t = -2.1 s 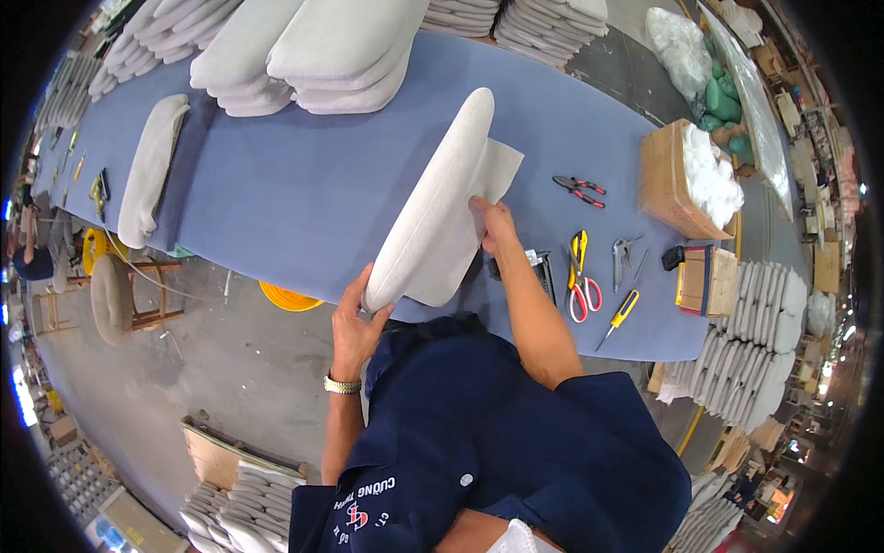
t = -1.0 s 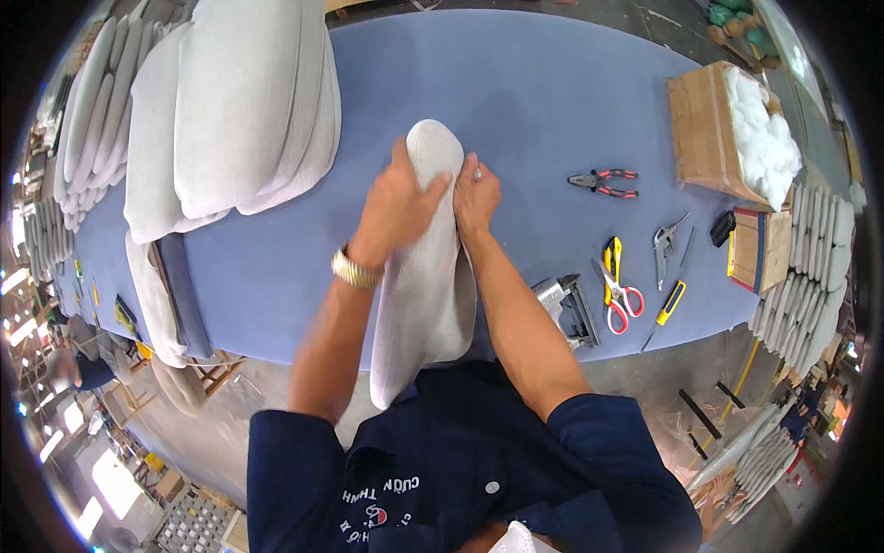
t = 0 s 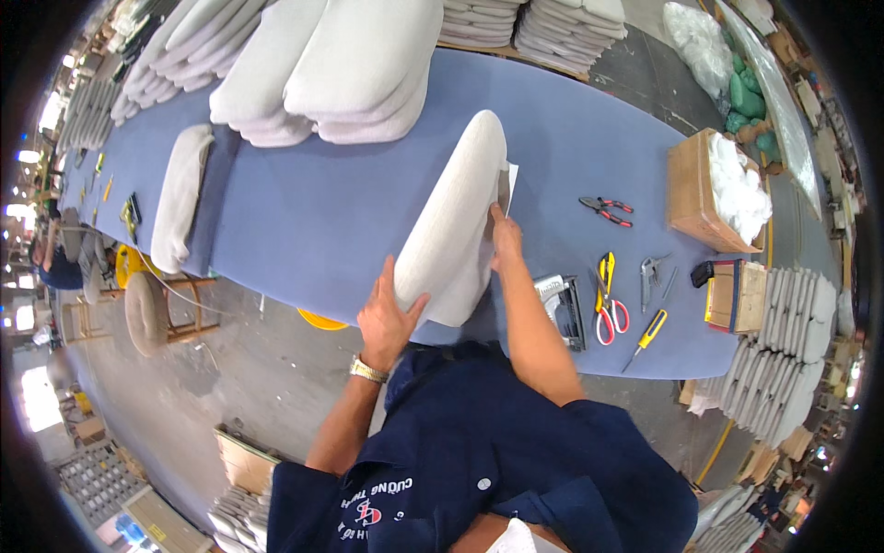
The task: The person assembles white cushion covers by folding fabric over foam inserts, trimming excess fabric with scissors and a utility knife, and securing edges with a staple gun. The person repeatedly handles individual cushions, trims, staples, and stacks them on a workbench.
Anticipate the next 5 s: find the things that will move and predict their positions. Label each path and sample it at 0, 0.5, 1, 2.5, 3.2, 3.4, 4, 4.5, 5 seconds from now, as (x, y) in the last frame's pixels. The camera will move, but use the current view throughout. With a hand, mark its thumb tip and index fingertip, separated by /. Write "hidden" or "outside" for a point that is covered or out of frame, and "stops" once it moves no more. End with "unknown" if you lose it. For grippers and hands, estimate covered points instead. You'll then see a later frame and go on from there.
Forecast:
light gray fabric-covered cushion: (456, 221) (464, 222) (462, 223) (471, 245) (443, 254) (442, 250) (441, 245) (417, 225) (424, 218)
left hand: (426, 298)/(387, 256) (440, 294)/(405, 243) (467, 222)/(429, 171) (395, 292)/(424, 283) (427, 320)/(396, 298) (424, 316)/(397, 296) (420, 314)/(404, 294) (378, 305)/(358, 287) (385, 293)/(366, 277)
right hand: (499, 198)/(486, 210) (495, 220)/(485, 232) (497, 214)/(491, 220) (460, 289)/(484, 308) (421, 283)/(446, 305) (416, 285)/(440, 306) (409, 292)/(436, 303) (384, 291)/(387, 290) (390, 294)/(389, 295)

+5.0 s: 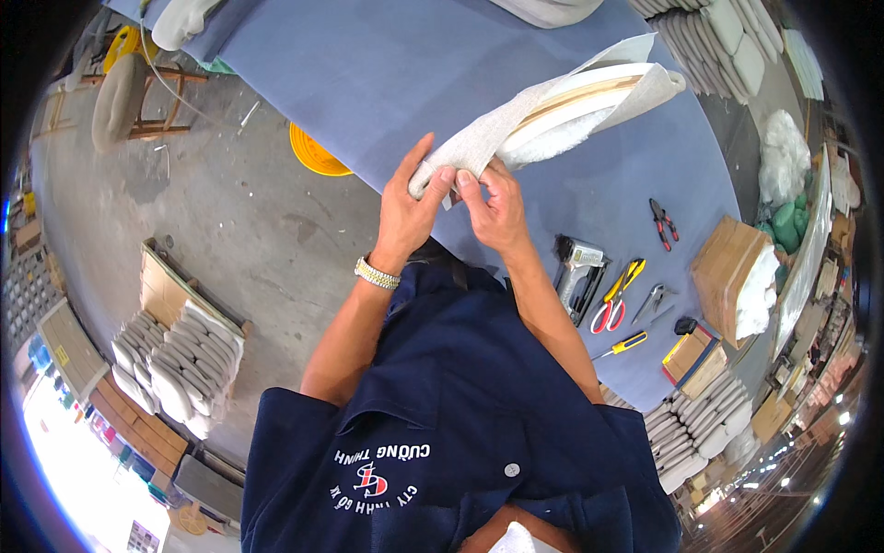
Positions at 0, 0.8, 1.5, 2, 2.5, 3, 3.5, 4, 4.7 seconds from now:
light gray fabric-covered cushion: (546, 119) (555, 160) (555, 162) (549, 160) (551, 160) (557, 143) (558, 136) (561, 129) (563, 143)
silver pneumatic staple gun: (580, 272) (578, 268) (562, 294) (519, 259) (509, 258) (493, 237) (496, 245) (492, 241) (486, 241)
left hand: (450, 170)/(427, 138) (473, 198)/(447, 153) (480, 208)/(455, 160) (478, 217)/(459, 165) (466, 233)/(465, 169) (454, 214)/(432, 155) (439, 202)/(446, 154) (432, 191)/(452, 148) (436, 207)/(456, 164)
right hand: (459, 174)/(451, 174) (567, 270)/(594, 254) (540, 302)/(562, 250) (503, 275)/(513, 217) (498, 272)/(502, 217) (481, 247)/(487, 189) (481, 258)/(491, 194) (474, 246)/(485, 190) (472, 249)/(477, 193)

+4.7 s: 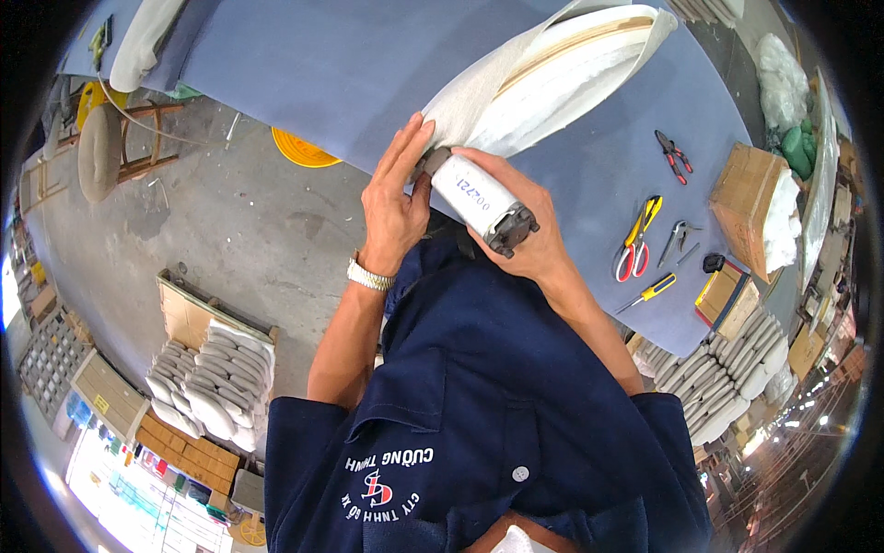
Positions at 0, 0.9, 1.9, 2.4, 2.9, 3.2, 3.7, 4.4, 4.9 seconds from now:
light gray fabric-covered cushion: (546, 80) (538, 110) (549, 129) (517, 193) (552, 186) (534, 177) (537, 176) (542, 193) (558, 205)
silver pneumatic staple gun: (478, 199) (581, 236) (614, 238) stops
left hand: (424, 175)/(433, 124) (460, 191)/(428, 140) (463, 224)/(463, 171) (378, 296)/(368, 232) (445, 118)/(446, 93) (586, 112)/(578, 112) (583, 111)/(575, 113) (595, 167)/(590, 119) (583, 177)/(604, 132)
right hand: (467, 211)/(460, 149) (564, 251)/(586, 209) (661, 101)/(651, 110) (628, 172)/(619, 195) (600, 167)/(594, 191) (589, 161)/(587, 180) (597, 164)/(590, 181) (592, 173)/(579, 183) (608, 194)/(603, 190)

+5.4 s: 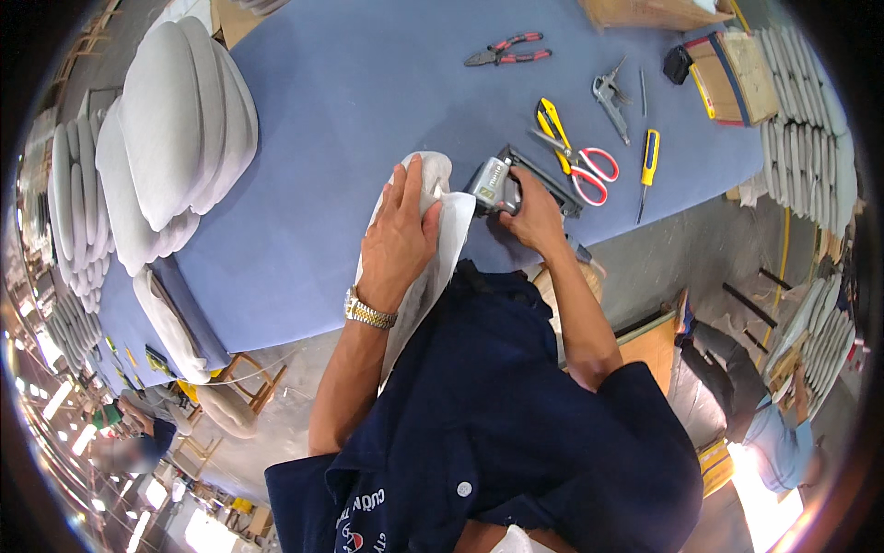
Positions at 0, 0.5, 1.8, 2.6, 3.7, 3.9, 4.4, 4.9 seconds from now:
light gray fabric-covered cushion: (421, 263) (412, 260) (406, 267) (412, 256) (404, 244) (405, 251) (407, 249) (409, 272)
silver pneumatic staple gun: (514, 188) (492, 237) (484, 223) (485, 231) (476, 246) (479, 243) (480, 261) (484, 243)
left hand: (434, 206)/(412, 155) (432, 219)/(407, 164) (397, 186)/(389, 151) (428, 227)/(395, 180) (429, 236)/(393, 179) (430, 234)/(390, 181) (448, 236)/(399, 179) (377, 208)/(379, 187)
right hand: (503, 213)/(513, 167) (495, 265)/(477, 201) (480, 244)/(463, 191) (475, 253)/(467, 195) (471, 263)/(457, 210) (471, 263)/(460, 207) (473, 280)/(458, 221) (476, 261)/(460, 215)

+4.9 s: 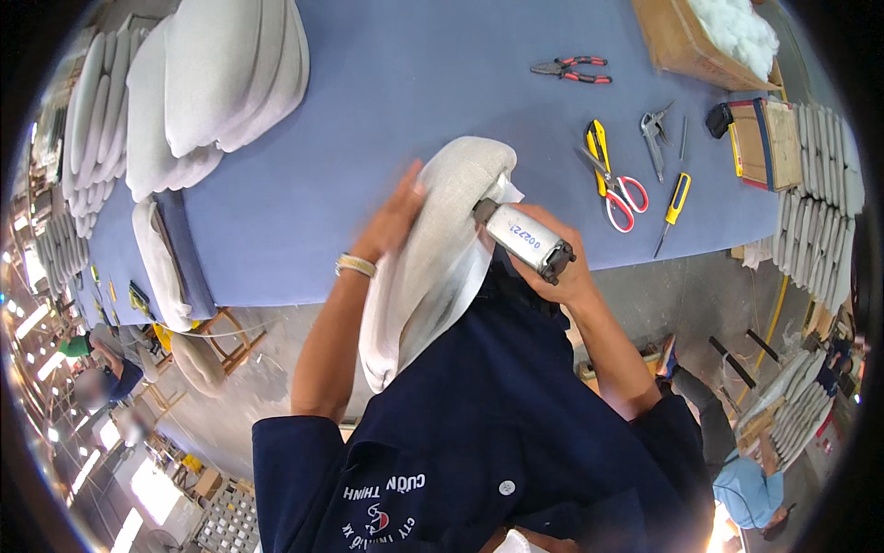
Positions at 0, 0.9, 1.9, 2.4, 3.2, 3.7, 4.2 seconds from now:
light gray fabric-covered cushion: (435, 256) (439, 243) (439, 237) (436, 242) (440, 258) (441, 261) (438, 247)
silver pneumatic staple gun: (525, 241) (510, 257) (512, 260) (508, 273) (520, 254) (524, 241) (507, 264)
left hand: (420, 184)/(421, 165) (457, 238)/(429, 183) (456, 245)/(438, 180) (452, 251)/(433, 184) (406, 203)/(400, 175) (470, 244)/(443, 188) (454, 254)/(421, 199)
right hand: (512, 257)/(508, 208) (500, 275)/(500, 218) (499, 271)/(495, 222) (499, 287)/(495, 232) (505, 270)/(503, 231) (509, 257)/(504, 220) (498, 278)/(488, 228)

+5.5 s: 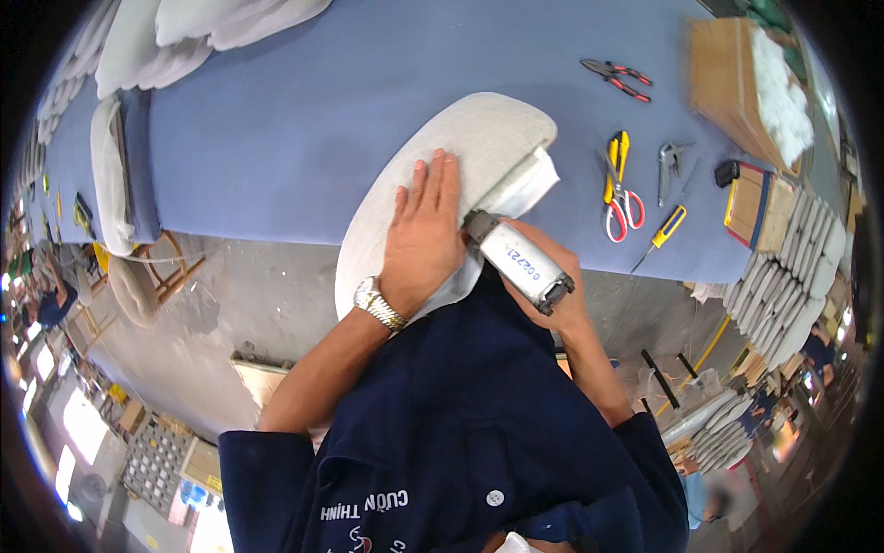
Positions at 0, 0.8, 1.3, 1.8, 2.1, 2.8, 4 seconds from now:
light gray fabric-covered cushion: (435, 207) (444, 221) (437, 212) (436, 205) (435, 209) (433, 209) (464, 195)
silver pneumatic staple gun: (518, 261) (524, 242) (500, 249) (504, 258) (508, 268) (499, 275) (542, 219)
left hand: (455, 221)/(448, 157) (430, 173)/(423, 142) (442, 223)/(419, 160) (443, 233)/(422, 166) (445, 236)/(424, 170) (438, 237)/(421, 168) (453, 156)/(437, 124)
right hand: (502, 272)/(504, 224) (502, 253)/(506, 216) (484, 259)/(493, 210) (488, 265)/(490, 216) (495, 275)/(496, 229) (488, 282)/(487, 236) (520, 233)/(528, 187)

